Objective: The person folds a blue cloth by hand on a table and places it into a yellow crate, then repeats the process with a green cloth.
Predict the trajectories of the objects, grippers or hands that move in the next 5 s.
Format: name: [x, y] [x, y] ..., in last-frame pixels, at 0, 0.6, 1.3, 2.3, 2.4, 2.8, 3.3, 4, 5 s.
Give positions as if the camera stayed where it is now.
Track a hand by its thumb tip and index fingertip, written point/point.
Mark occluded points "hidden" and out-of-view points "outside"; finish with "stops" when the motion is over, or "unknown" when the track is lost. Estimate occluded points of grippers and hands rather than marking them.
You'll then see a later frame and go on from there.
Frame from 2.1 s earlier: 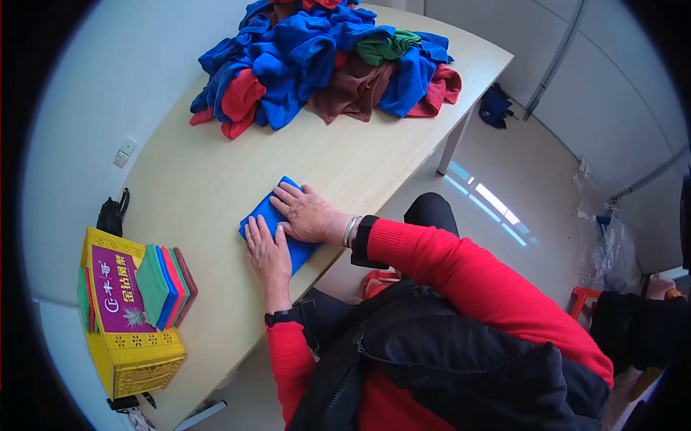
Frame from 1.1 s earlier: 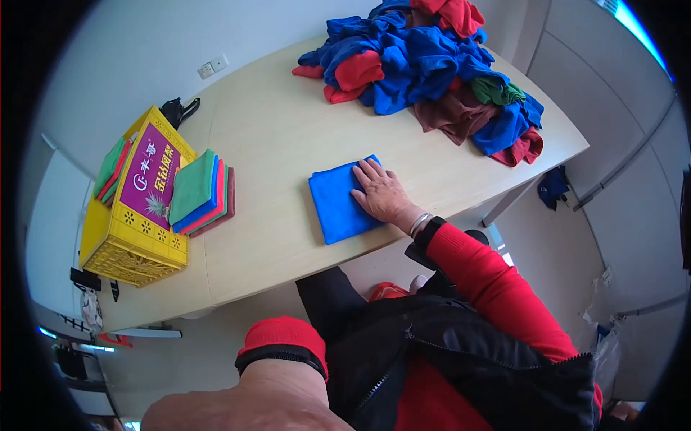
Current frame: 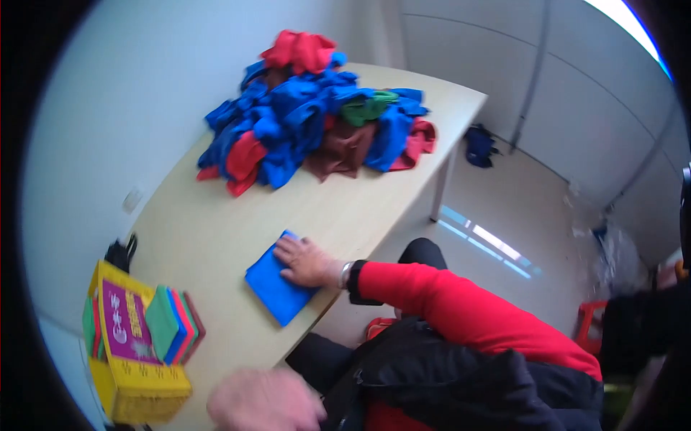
left hand: outside [278, 274]/[264, 264] [278, 273]/[263, 261] [278, 273]/[263, 261] [277, 275]/[262, 265] [271, 281]/[252, 272] [270, 273]/[255, 266] [278, 282]/[260, 273] [301, 293]/[271, 283]

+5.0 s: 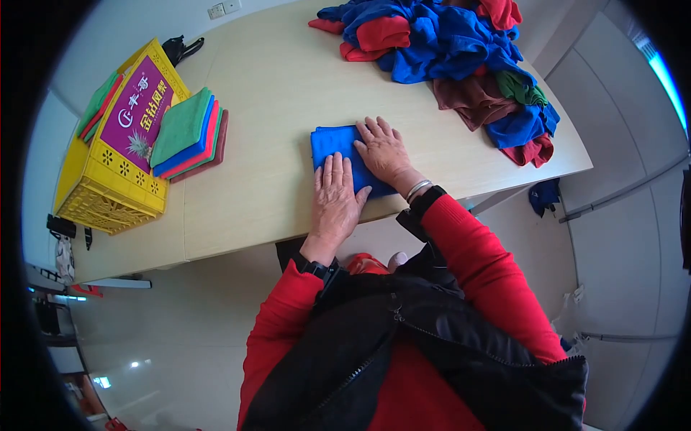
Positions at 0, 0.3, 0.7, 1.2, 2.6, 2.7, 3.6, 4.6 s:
blue cloth: [352, 163] [352, 163] [352, 163] [352, 163] [354, 167] [348, 175] [191, 161] [172, 120]
left hand: [367, 188]/[344, 157] [364, 194]/[340, 165] [356, 161]/[343, 137] [352, 156]/[337, 134] [364, 250]/[358, 236] [346, 252]/[344, 245] [152, 166]/[161, 156] [153, 128]/[161, 126]
right hand: [356, 144]/[360, 122] [382, 139]/[391, 120] [366, 146]/[369, 123] [360, 160]/[366, 134] [354, 155]/[357, 131] [351, 160]/[357, 135] [395, 174]/[396, 155] unknown

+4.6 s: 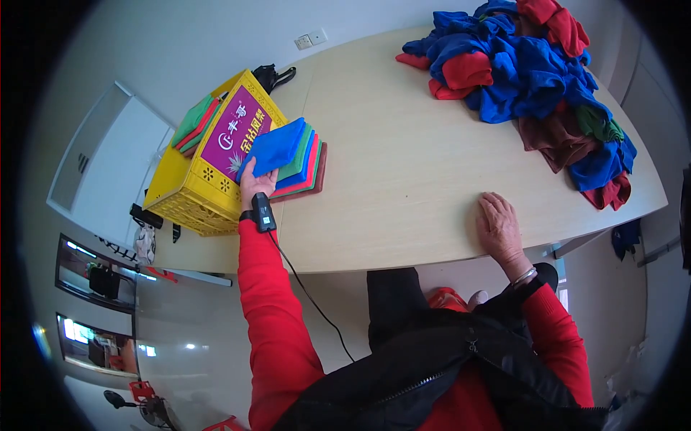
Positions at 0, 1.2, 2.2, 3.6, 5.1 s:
blue cloth: hidden [593, 96] [438, 208] [436, 210] [443, 167]
left hand: [254, 154]/[261, 153] [407, 235]/[406, 236] [379, 244]/[370, 223] [390, 186]/[386, 197] [315, 121]/[317, 119]

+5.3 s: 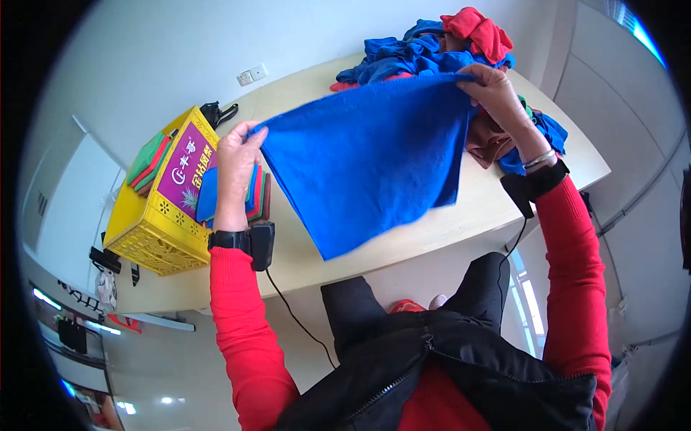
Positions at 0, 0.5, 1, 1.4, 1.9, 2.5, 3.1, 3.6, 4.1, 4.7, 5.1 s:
blue cloth: [369, 159] [387, 208] [391, 208] [384, 209] [386, 208] [387, 211] [393, 212] [391, 211] [395, 213] [392, 213] [391, 172]
left hand: [265, 132]/[267, 129] [321, 255]/[325, 248] [320, 257]/[323, 253] [321, 260]/[322, 255] [327, 256]/[327, 252] [330, 258]/[330, 256] [332, 262]/[334, 258] [332, 255]/[334, 251] [339, 270]/[341, 264] [341, 274]/[340, 269] [260, 164]/[258, 160]
right hand: [457, 84]/[453, 78] [466, 223]/[462, 218] [461, 229]/[467, 226] [456, 227]/[461, 224] [458, 210]/[459, 209] [466, 217]/[460, 216] [470, 224]/[464, 221] [469, 222]/[464, 218] [474, 233]/[470, 229] [474, 232]/[471, 224] [497, 123]/[494, 116]

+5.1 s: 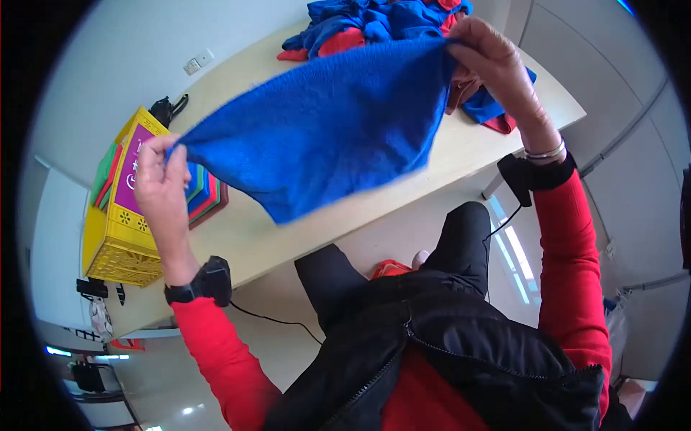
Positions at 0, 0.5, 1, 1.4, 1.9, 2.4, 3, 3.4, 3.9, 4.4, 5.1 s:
blue cloth: [329, 127] [314, 101] [333, 159] [337, 170] [341, 173] [338, 179] [344, 169] stops
left hand: [187, 149]/[183, 145] [185, 105]/[183, 104] [269, 229]/[267, 223] [282, 251]/[281, 245] [293, 264]/[293, 256] [296, 269]/[295, 261] [305, 157]/[293, 141] [305, 157]/[291, 141] [316, 181]/[304, 162] unknown
right hand: [447, 55]/[443, 48] [405, 16]/[405, 12] [418, 179]/[416, 175] [428, 188]/[427, 185] [440, 190]/[438, 188] [440, 195]/[436, 192] [313, 157]/[316, 135] [357, 124]/[364, 106] [319, 188]/[321, 159] [387, 151]/[396, 127] [357, 182]/[357, 154]

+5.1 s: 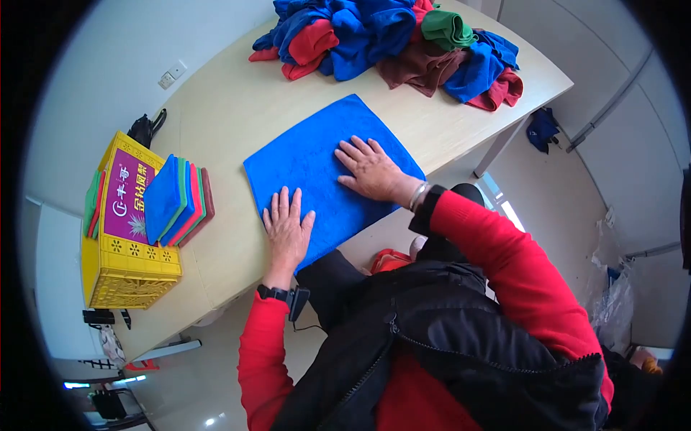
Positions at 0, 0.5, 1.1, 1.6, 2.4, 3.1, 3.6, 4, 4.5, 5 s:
blue cloth: [328, 177] [328, 177] [328, 177] [328, 177] [328, 177] [316, 173] [314, 199] [309, 170] stops
left hand: [310, 213]/[295, 189] [311, 197]/[297, 176] [311, 208]/[295, 187] [274, 153]/[258, 138] [298, 189]/[280, 168] [298, 256]/[287, 235] [280, 274]/[272, 266] [249, 188]/[249, 188] [251, 185]/[248, 185] [260, 214]/[244, 207]
right hand: [339, 179]/[337, 150] [313, 192]/[308, 164] [382, 152]/[385, 125] [324, 110]/[329, 88] [333, 161]/[331, 131] [401, 189]/[379, 161] [419, 185]/[407, 176] [360, 121]/[365, 120] [359, 118]/[366, 115] [381, 141]/[384, 127]

